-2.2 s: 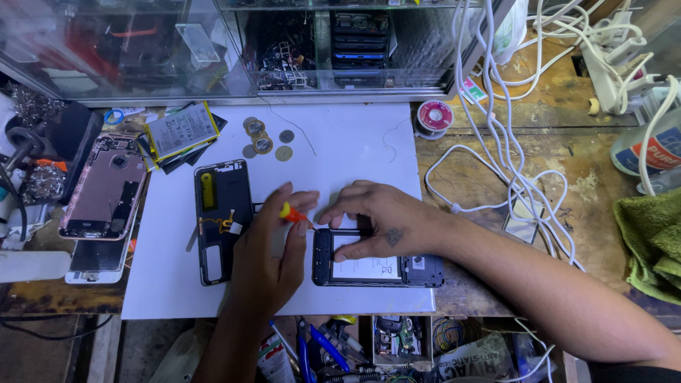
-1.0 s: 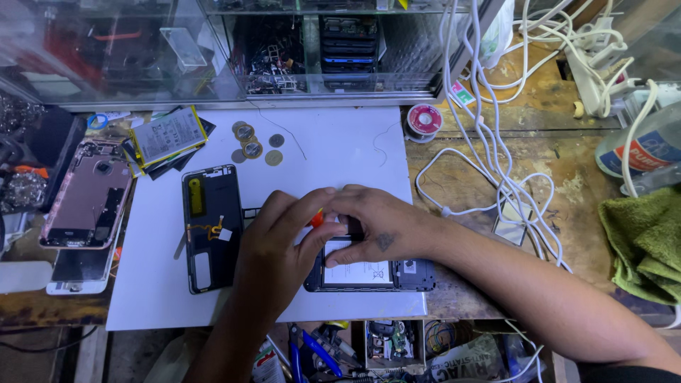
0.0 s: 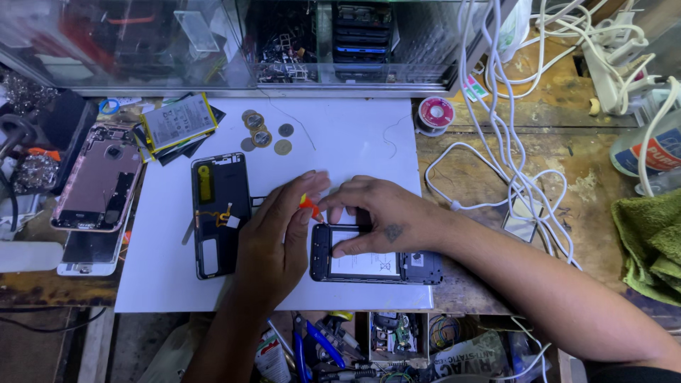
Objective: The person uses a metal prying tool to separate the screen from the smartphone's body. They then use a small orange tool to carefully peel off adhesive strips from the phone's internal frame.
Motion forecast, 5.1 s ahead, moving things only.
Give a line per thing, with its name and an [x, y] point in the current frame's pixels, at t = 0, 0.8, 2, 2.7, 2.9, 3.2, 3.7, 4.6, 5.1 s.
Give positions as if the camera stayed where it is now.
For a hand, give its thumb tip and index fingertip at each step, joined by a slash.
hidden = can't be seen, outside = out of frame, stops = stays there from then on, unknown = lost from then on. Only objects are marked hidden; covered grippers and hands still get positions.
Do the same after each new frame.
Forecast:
small orange screwdriver with yellow cap: [310, 207] [311, 218] [313, 218] [309, 221] [311, 217] [313, 220] [316, 223] [297, 215] [280, 213]
left hand: [306, 211]/[309, 181] [309, 231]/[308, 198] [311, 228]/[313, 196] [321, 226]/[309, 195] [313, 229]/[312, 196] [311, 232]/[316, 199] [310, 228]/[316, 194] [311, 223]/[292, 192] [298, 215]/[275, 185]
right hand: [339, 260]/[318, 213] [338, 262]/[317, 215] [339, 255]/[322, 219] [338, 255]/[321, 225] [337, 252]/[321, 226] [337, 240]/[323, 227] [338, 232]/[324, 225] [338, 243]/[327, 230] [334, 236]/[331, 227]

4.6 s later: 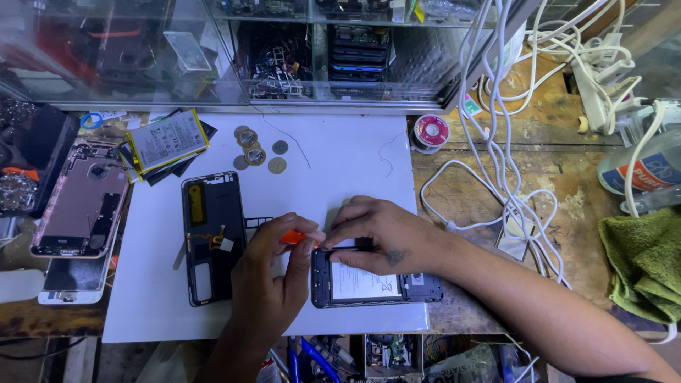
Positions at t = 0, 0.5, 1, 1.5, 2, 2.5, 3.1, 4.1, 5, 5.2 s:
small orange screwdriver with yellow cap: [296, 237] [279, 237] [267, 231] [306, 249] [325, 246] [313, 245] [310, 271] [328, 249] [316, 255] [318, 253]
left hand: [310, 244]/[292, 214] [297, 237]/[274, 208] [286, 227]/[276, 208] [311, 255]/[305, 247] [306, 260]/[308, 252] [312, 253]/[304, 246] [327, 287]/[307, 263] [319, 270]/[313, 262] [326, 270]/[308, 265] [323, 271]/[305, 265]
right hand: [337, 264]/[325, 250] [333, 256]/[330, 246] [334, 224]/[344, 212] [340, 229]/[334, 217] [342, 263]/[339, 223] [342, 264]/[338, 227] [344, 261]/[342, 235] [340, 246]/[347, 230] stops

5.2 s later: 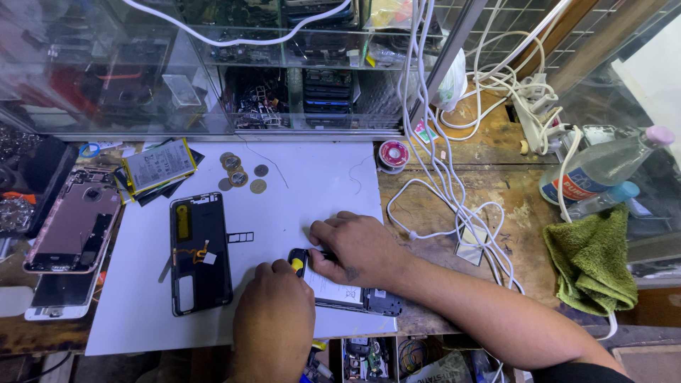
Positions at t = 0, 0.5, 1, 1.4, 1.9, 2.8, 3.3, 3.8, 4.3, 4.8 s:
small orange screwdriver with yellow cap: [297, 266] [307, 265] [298, 265] [300, 262] [307, 263] [291, 276] [284, 272] [300, 268] [294, 274] [286, 275]
right hand: [314, 259]/[322, 244] [314, 259]/[321, 242] [314, 259]/[321, 244] [314, 259]/[321, 244] [315, 259]/[321, 244] [314, 261]/[321, 245] [315, 259]/[321, 244] [316, 257]/[322, 243] [313, 257]/[315, 246] [309, 258]/[300, 246]

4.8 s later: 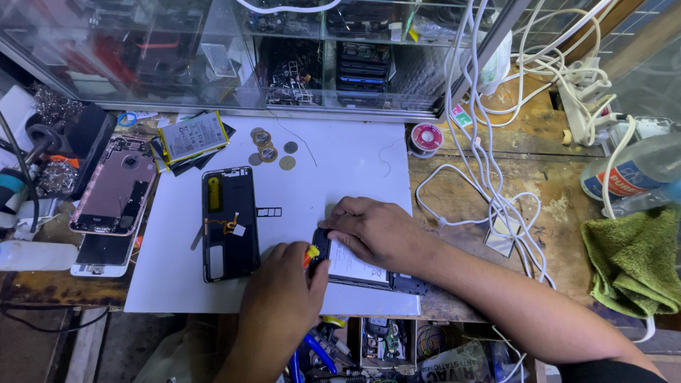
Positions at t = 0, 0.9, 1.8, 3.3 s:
small orange screwdriver with yellow cap: [310, 255] [323, 250] [290, 263] [287, 258]
left hand: [326, 265]/[306, 249] [323, 261]/[309, 260] [303, 268]/[296, 251] [305, 260]/[303, 247]
right hand: [333, 240]/[325, 228] [338, 241]/[324, 229] [330, 257]/[323, 231] [330, 255]/[325, 232]

